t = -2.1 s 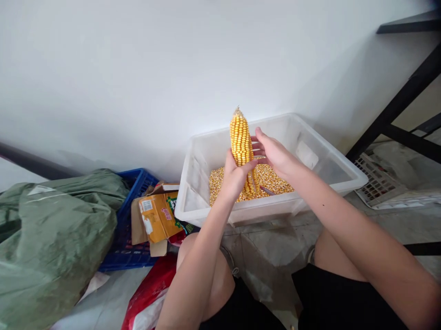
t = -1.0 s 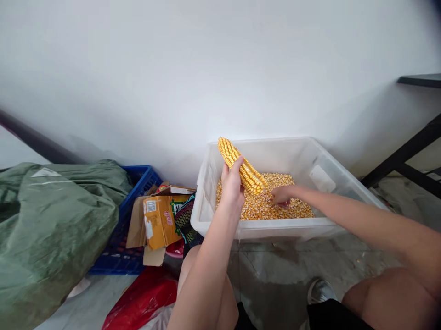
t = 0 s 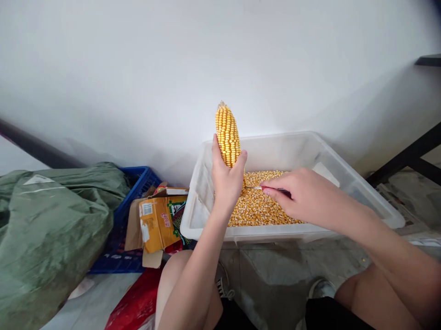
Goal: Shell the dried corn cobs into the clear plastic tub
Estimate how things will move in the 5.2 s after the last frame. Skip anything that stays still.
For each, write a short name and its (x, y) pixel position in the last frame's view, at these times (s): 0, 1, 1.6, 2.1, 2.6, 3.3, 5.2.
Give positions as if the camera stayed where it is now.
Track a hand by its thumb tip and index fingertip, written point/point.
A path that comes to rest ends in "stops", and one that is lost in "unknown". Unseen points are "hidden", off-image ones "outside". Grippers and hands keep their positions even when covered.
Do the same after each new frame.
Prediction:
dried yellow corn cob: (229, 147) (233, 156) (235, 150) (231, 156) (233, 156) (239, 152) hidden
small dark-handled screwdriver: (265, 188) (272, 181) (260, 187) (281, 169) (271, 173) (260, 182) (275, 179)
left hand: (247, 152)/(223, 132) (239, 148)/(230, 141) (246, 152)/(230, 137) (233, 150)/(221, 139) (236, 151)/(229, 141) (250, 159)/(228, 140) unknown
right hand: (270, 191)/(268, 198) (272, 183)/(271, 196) (266, 195)/(268, 208) (278, 172)/(281, 187) (269, 176)/(267, 185) (264, 187)/(270, 203) (273, 182)/(273, 195)

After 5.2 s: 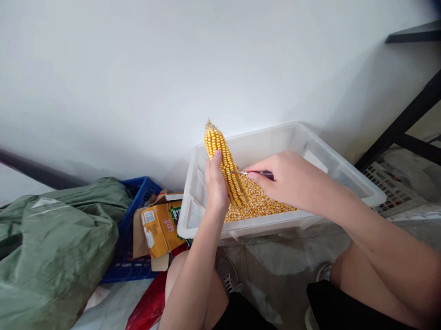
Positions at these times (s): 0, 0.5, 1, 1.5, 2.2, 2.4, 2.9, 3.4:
dried yellow corn cob: hidden (224, 163) (222, 162) (228, 166) (233, 166) (233, 163) (236, 169) (236, 170)
small dark-handled screwdriver: (254, 172) (240, 177) (236, 180) (253, 165) (252, 170) (253, 169) (269, 161) (299, 145)
right hand: (254, 175)/(257, 187) (249, 183)/(256, 199) (251, 189)/(246, 194) (254, 165)/(266, 183) (258, 175)/(269, 194) (258, 174)/(268, 193) (259, 166)/(276, 179) (278, 154)/(291, 170)

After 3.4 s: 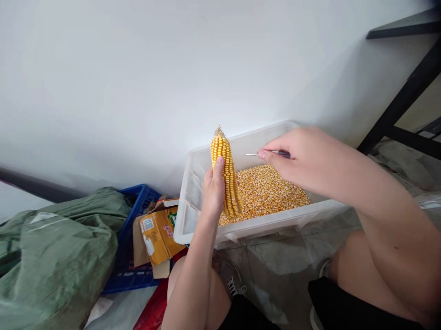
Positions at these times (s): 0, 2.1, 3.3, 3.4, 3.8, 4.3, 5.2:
dried yellow corn cob: (227, 174) (219, 177) (235, 173) (223, 171) (211, 171) (225, 157) (227, 163)
small dark-handled screwdriver: (267, 153) (265, 174) (267, 206) stops
left hand: (220, 159)/(229, 169) (207, 156)/(217, 160) (217, 149)/(230, 154) (204, 150)/(217, 152) (186, 153)/(204, 155) (230, 153)/(225, 148) (218, 150)/(222, 153)
right hand: (263, 158)/(277, 173) (265, 174)/(268, 179) (231, 143)/(231, 167) (226, 149)/(227, 173) (218, 163)/(210, 178) (234, 151)/(223, 164) (224, 162)/(224, 172)

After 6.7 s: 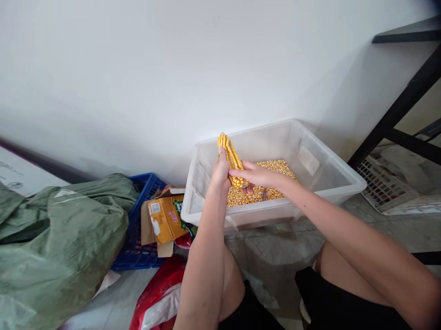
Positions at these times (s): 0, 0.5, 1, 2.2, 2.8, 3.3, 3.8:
dried yellow corn cob: (232, 161) (232, 163) hidden (239, 154) (238, 159) (244, 163) (245, 164)
right hand: (229, 173)/(229, 170) (229, 170)/(229, 174) (239, 158)/(235, 157) (238, 142)/(235, 149) (241, 141)/(234, 152) (247, 135)/(241, 151) (248, 132)/(240, 149)

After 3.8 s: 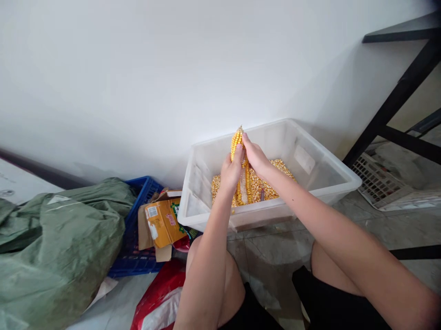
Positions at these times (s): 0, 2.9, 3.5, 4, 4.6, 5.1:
dried yellow corn cob: (241, 165) (212, 175) (227, 172) (224, 170) (225, 172) (227, 172)
left hand: (239, 145)/(245, 152) (211, 163)/(206, 160) (218, 145)/(222, 150) (214, 145)/(222, 150) (214, 146)/(226, 149) (216, 147)/(228, 148)

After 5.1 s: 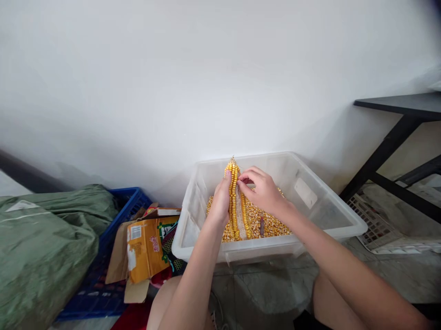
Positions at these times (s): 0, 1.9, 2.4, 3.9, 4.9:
dried yellow corn cob: (238, 199) (224, 192) (224, 186) (232, 179) (245, 180)
left hand: (230, 172)/(240, 174) (220, 171)/(219, 174) (232, 170)/(223, 174) unknown
right hand: (240, 182)/(236, 183) (247, 190)/(238, 182) (231, 192)/(233, 194) (239, 165)/(234, 179) (250, 166)/(242, 182)

